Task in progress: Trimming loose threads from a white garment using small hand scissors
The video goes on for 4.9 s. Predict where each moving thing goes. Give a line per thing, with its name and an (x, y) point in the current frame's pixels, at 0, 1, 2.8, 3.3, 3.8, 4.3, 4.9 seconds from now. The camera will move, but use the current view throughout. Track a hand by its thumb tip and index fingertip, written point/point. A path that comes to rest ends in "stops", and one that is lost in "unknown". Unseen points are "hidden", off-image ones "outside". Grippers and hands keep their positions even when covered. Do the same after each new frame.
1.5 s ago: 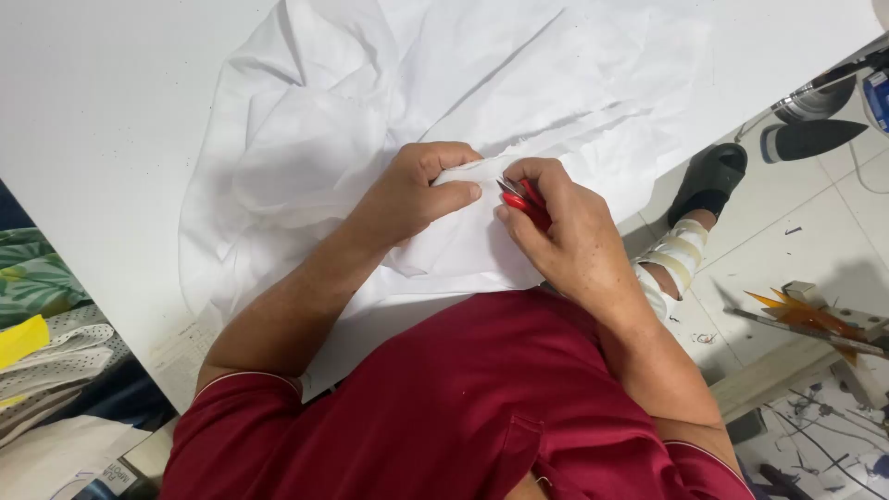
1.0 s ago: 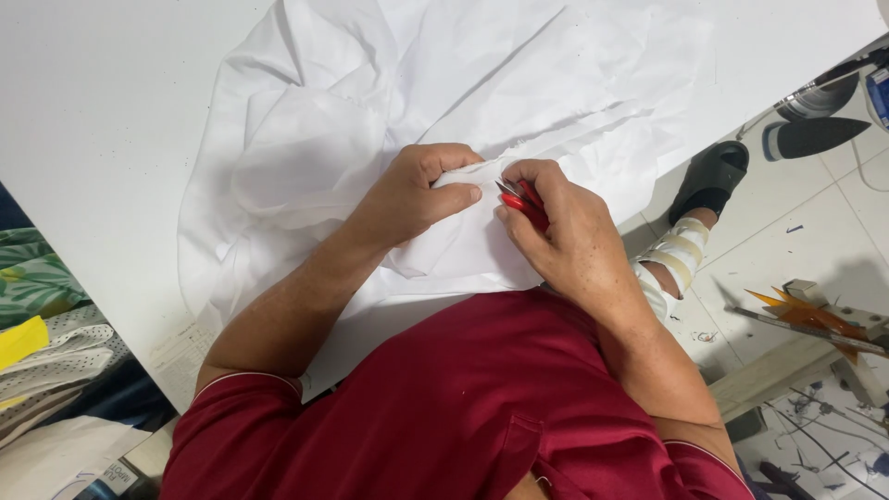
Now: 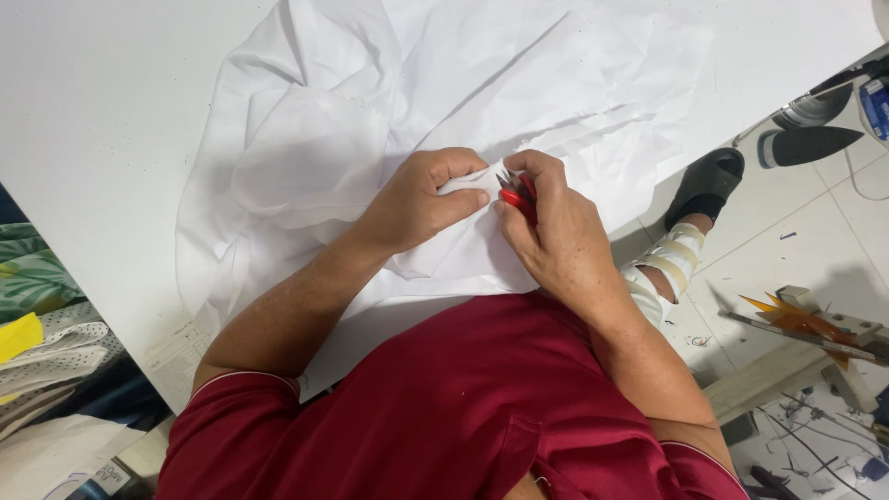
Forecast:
white garment: (417, 121) (409, 127) (391, 103) (454, 104) (411, 124) stops
small red thread scissors: (518, 197) (528, 198) outside (577, 163) (591, 177) (550, 211) (530, 204)
left hand: (485, 193)/(492, 194) (489, 188)/(494, 183) (472, 159)/(477, 145) (474, 180)/(493, 178) (500, 199)/(497, 197) (491, 188)/(494, 188) (495, 195)/(498, 187)
right hand: (503, 202)/(515, 163) (506, 184)/(501, 188) outside (554, 172)/(538, 132) (562, 180)/(564, 171) (529, 213)/(537, 193) (505, 198)/(508, 175)

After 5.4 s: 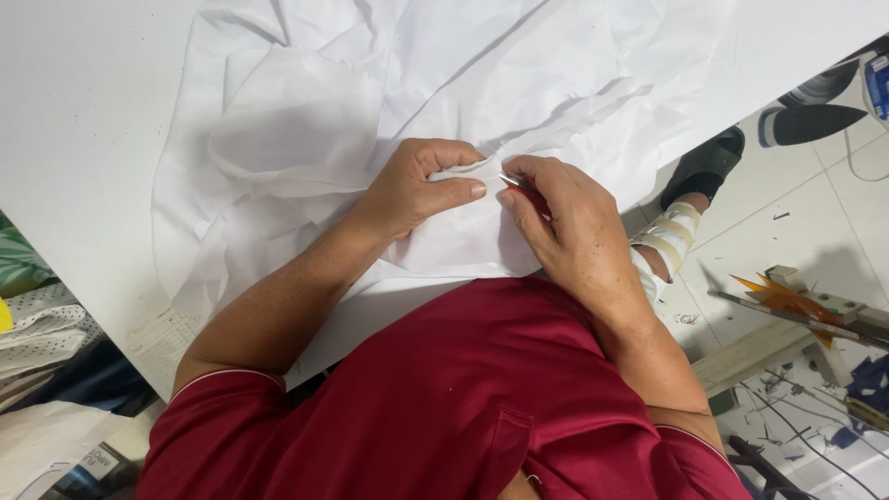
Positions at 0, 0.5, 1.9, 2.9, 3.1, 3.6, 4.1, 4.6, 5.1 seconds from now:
left hand: (495, 187)/(496, 180) (496, 187)/(499, 179) (486, 180)/(484, 185) (480, 170)/(494, 156) (484, 171)/(497, 153) (484, 169)/(495, 155) (490, 176)/(498, 159) (488, 180)/(488, 177) (482, 177)/(488, 181)
right hand: (507, 187)/(510, 167) (507, 189)/(510, 169) (504, 204)/(506, 174) (512, 195)/(512, 170) stops

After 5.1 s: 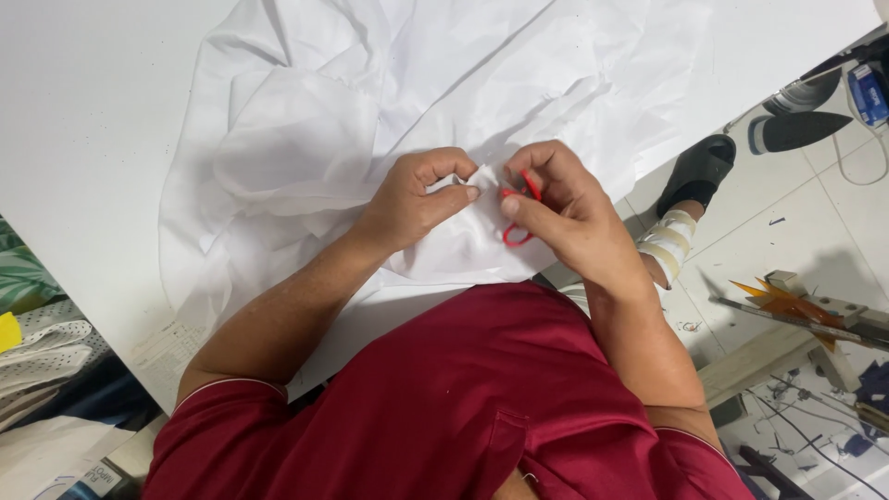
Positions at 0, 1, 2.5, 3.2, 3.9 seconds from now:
right hand: (504, 201)/(508, 170) (502, 205)/(504, 179) (502, 206)/(505, 180) (501, 209)/(505, 175) (523, 206)/(523, 176)

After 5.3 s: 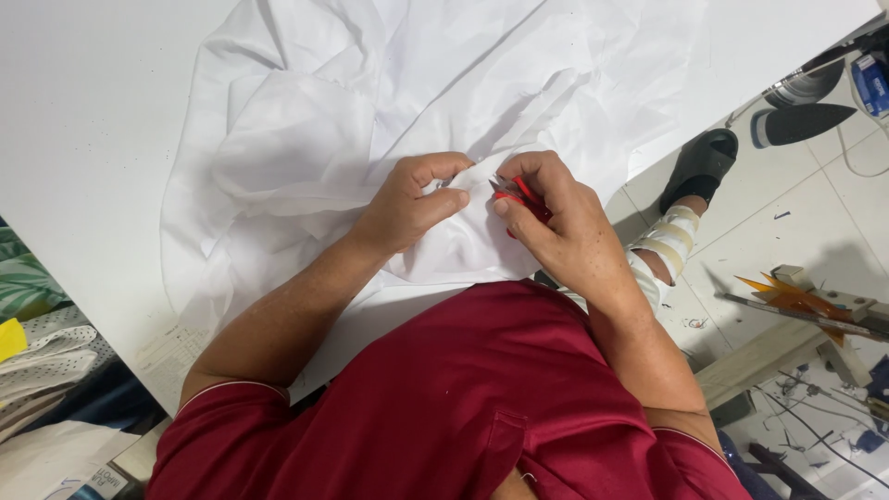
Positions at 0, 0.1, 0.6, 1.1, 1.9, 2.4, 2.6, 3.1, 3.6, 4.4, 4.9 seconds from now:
small red thread scissors: (518, 200) (518, 200) (515, 201) (521, 205) (528, 222) (552, 195) (548, 181) (543, 175) (546, 194) (519, 199) (520, 199)
left hand: (473, 195)/(484, 195) (472, 194)/(484, 194) (471, 198)/(476, 201) (474, 199)/(478, 203) (474, 198)/(481, 204) (464, 195)/(482, 194) (469, 199)/(475, 205) (474, 184)/(478, 190) (480, 188)/(477, 188) (481, 187)/(474, 189) (482, 179)/(471, 194)
right hand: (504, 204)/(506, 179) (503, 204)/(505, 179) (495, 209)/(498, 175) (503, 206)/(503, 180) (513, 214)/(509, 187) (539, 185)/(541, 142) (517, 185)/(516, 134) (513, 167)/(516, 174) (515, 196)/(530, 166) (503, 205)/(502, 188) (504, 211)/(504, 187)

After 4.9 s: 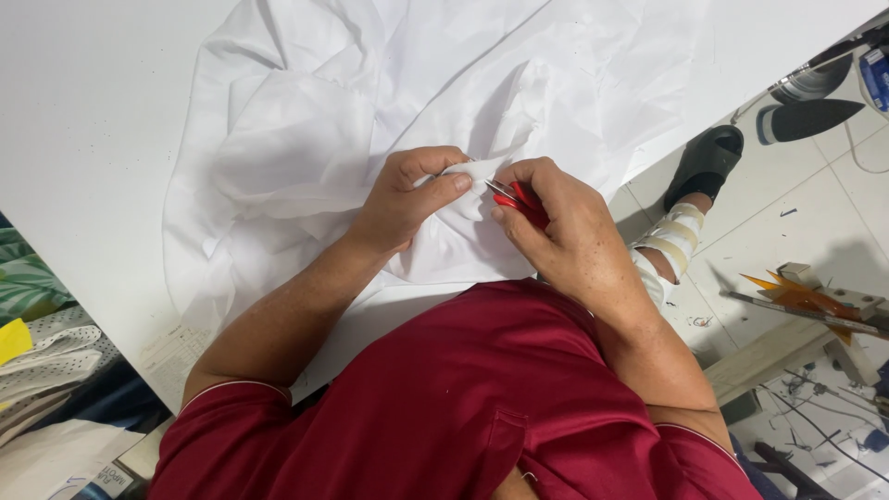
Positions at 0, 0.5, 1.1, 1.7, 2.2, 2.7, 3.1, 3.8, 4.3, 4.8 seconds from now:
white garment: (397, 119) (397, 121) (398, 119) (392, 126) (395, 127) (394, 124) (395, 125) (390, 121) (344, 121) (328, 113)
small red thread scissors: (518, 199) (518, 199) (513, 197) (502, 194) (493, 191) (491, 193) (565, 202) (537, 203) outside outside
left hand: (479, 179)/(469, 194) (482, 178)/(468, 199) (478, 176)/(474, 194) (471, 166)/(473, 180) (471, 173)/(472, 186) (474, 177)/(474, 188) (472, 163)/(474, 175) (452, 137)/(451, 154) (451, 143)/(431, 174) (437, 137)/(412, 168)
right hand: (502, 211)/(502, 187) (499, 209)/(501, 182) (495, 209)/(502, 180) (482, 204)/(489, 174) (486, 200)/(487, 151) (493, 202)/(485, 152) (523, 190)/(535, 174) (497, 199)/(493, 203) outside outside

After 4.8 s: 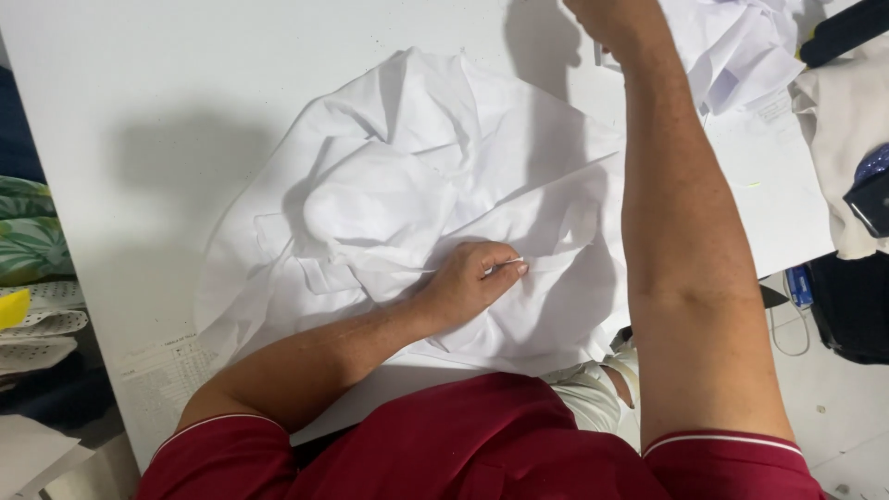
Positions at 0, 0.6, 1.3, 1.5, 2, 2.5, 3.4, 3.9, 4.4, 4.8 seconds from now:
white garment: (431, 215) (506, 210) (526, 272) (517, 249) (517, 245) (546, 248) (508, 241) (509, 239) (494, 242) (491, 246)
small red thread scissors: (627, 173) (650, 252) (620, 280) (651, 278) (652, 356) (649, 321) (688, 325) (697, 335) stops
left hand: (523, 264)/(492, 282) (543, 279)/(539, 280) (514, 302)/(552, 323) (489, 258)/(516, 278) (509, 280)/(528, 302) (593, 310)/(602, 296) (536, 286)/(538, 284) (525, 294)/(528, 286) (517, 306)/(519, 305) (502, 305)/(521, 310)
right hand: outside (611, 273)/(584, 220) (583, 295)/(564, 274) (614, 284)/(611, 270) (606, 355)/(615, 296) (605, 318)/(602, 319) (649, 316)/(647, 310) (656, 325)/(654, 342) (656, 323)/(654, 332) (656, 314)/(658, 321)

